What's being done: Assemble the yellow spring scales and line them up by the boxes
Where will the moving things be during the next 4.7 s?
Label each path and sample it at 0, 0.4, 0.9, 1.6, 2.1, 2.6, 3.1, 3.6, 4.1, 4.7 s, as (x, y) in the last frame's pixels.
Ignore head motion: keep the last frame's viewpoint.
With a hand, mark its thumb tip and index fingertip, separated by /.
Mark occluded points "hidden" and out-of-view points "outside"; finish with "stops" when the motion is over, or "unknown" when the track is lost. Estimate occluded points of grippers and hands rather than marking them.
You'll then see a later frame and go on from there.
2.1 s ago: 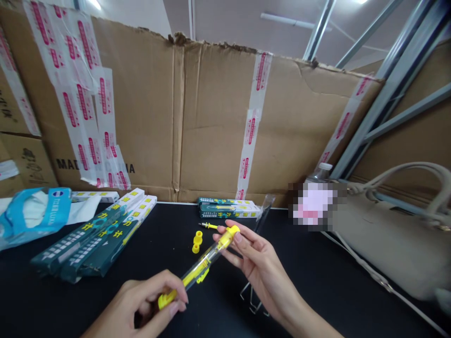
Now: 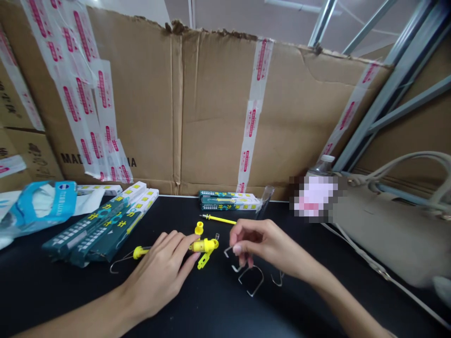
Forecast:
yellow spring scale with clear tube: (178, 249) (175, 252) (175, 252) (176, 252) (175, 253) (169, 264) stops
U-shaped metal handle: (235, 258) (216, 256) (214, 256) (212, 264) (209, 261) (210, 262) (211, 264) (212, 265) (212, 264) hidden
left hand: (195, 253)/(201, 241) (194, 253)/(201, 248) (200, 263)/(200, 244) (205, 268)/(199, 255) (202, 260)/(197, 255) (194, 266)/(193, 263) (200, 267)/(193, 267) (204, 268)/(194, 265) (203, 269)/(193, 262) (198, 259)/(192, 265)
right hand: (231, 247)/(231, 250) (214, 245)/(210, 248) (219, 248)/(210, 241) (218, 254)/(210, 250) (213, 261)/(210, 265) (206, 269)/(200, 245) (212, 258)/(202, 258) (215, 251)/(206, 263) (212, 250)/(201, 259) (205, 263)/(198, 262)

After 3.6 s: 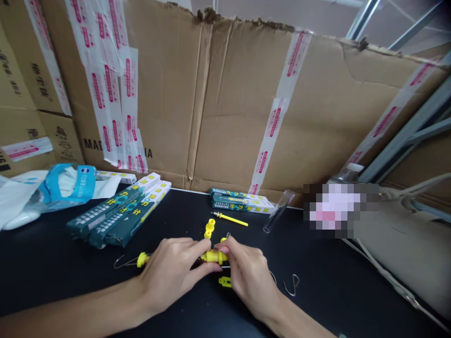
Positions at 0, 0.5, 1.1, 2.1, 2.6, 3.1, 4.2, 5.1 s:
left hand: (215, 264)/(205, 260) (214, 265)/(205, 257) (211, 255)/(204, 260) (211, 255)/(203, 257) (207, 260)/(200, 261) (204, 261)/(198, 260) (219, 277)/(207, 257) (213, 266)/(205, 248)
right hand: (229, 249)/(219, 260) (226, 248)/(213, 255) (217, 260)/(210, 258) (214, 261)/(210, 247) (219, 262)/(209, 254) (215, 261)/(208, 253) (222, 243)/(221, 254) (228, 257)/(213, 245)

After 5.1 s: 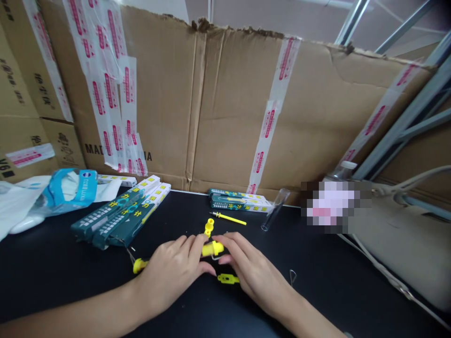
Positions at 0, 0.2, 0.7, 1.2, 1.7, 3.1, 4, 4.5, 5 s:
yellow spring scale with clear tube: (182, 256) (182, 257) (181, 259) (179, 267) (180, 257) (183, 264) (199, 238) (214, 236) (223, 238)
U-shaped metal handle: (220, 255) (223, 254) (223, 254) (223, 253) (223, 253) hidden (244, 236) (251, 226) (257, 217)
left hand: (213, 264)/(204, 247) (212, 258)/(204, 253) (210, 261)/(198, 259) (208, 265)/(198, 261) (207, 257)/(198, 254) (202, 261)/(200, 264) (177, 239)/(179, 239) (196, 254)/(187, 245) (190, 263)/(199, 244)
right hand: (227, 254)/(211, 243) (229, 251)/(214, 245) (224, 256)/(211, 255) (229, 255)/(210, 256) (220, 253)/(213, 239) (219, 263)/(206, 252) (233, 245)/(233, 215) (259, 212)/(248, 213) (267, 206)/(257, 208)

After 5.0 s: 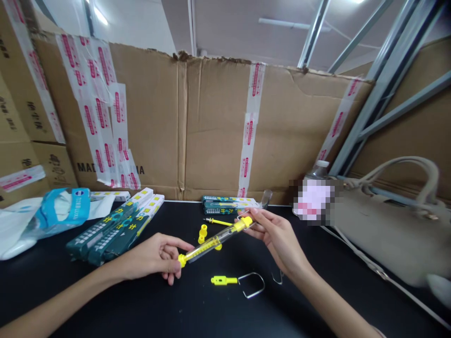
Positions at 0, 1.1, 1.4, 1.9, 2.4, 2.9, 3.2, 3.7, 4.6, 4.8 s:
yellow spring scale with clear tube: (215, 241) (215, 235) (221, 234) (219, 239) (219, 243) (223, 245) (227, 238) (231, 237) (281, 210) (280, 209)
U-shaped metal handle: (243, 219) (239, 234) (240, 231) (238, 233) (239, 241) (239, 229) (242, 222) (251, 218) (302, 207) (300, 204)
long green and white product box: (230, 200) (230, 200) (230, 200) (230, 200) (230, 200) (230, 200) (230, 200) (230, 200) (184, 226) (181, 231)
left hand: (185, 269)/(194, 251) (187, 236)/(183, 247) (195, 245)/(191, 240) (194, 257)/(183, 255) (195, 261)/(185, 259) (202, 258)/(193, 264) (204, 207)/(203, 209) (215, 210)/(213, 202) (141, 229)/(148, 217) (137, 225)/(148, 214)
right hand: (250, 208)/(244, 210) (247, 216)/(222, 219) (232, 230)/(226, 219) (226, 234)/(220, 224) (223, 236)/(220, 236) (224, 233)/(220, 227) (234, 223)/(227, 220) (236, 222)/(228, 220) (286, 203)/(279, 198) (285, 201)/(278, 196)

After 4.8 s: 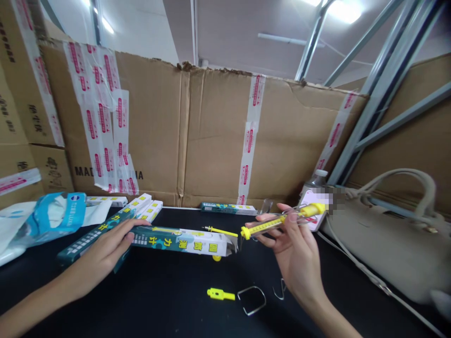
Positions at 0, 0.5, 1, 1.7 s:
yellow spring scale with clear tube: (283, 220) (274, 223) (277, 224) (264, 228)
U-shaped metal handle: (303, 216) (290, 213) (295, 216) (285, 221)
right hand: (289, 212)/(280, 206) (278, 215)/(270, 207) (281, 216)/(275, 213) (264, 224)/(257, 220)

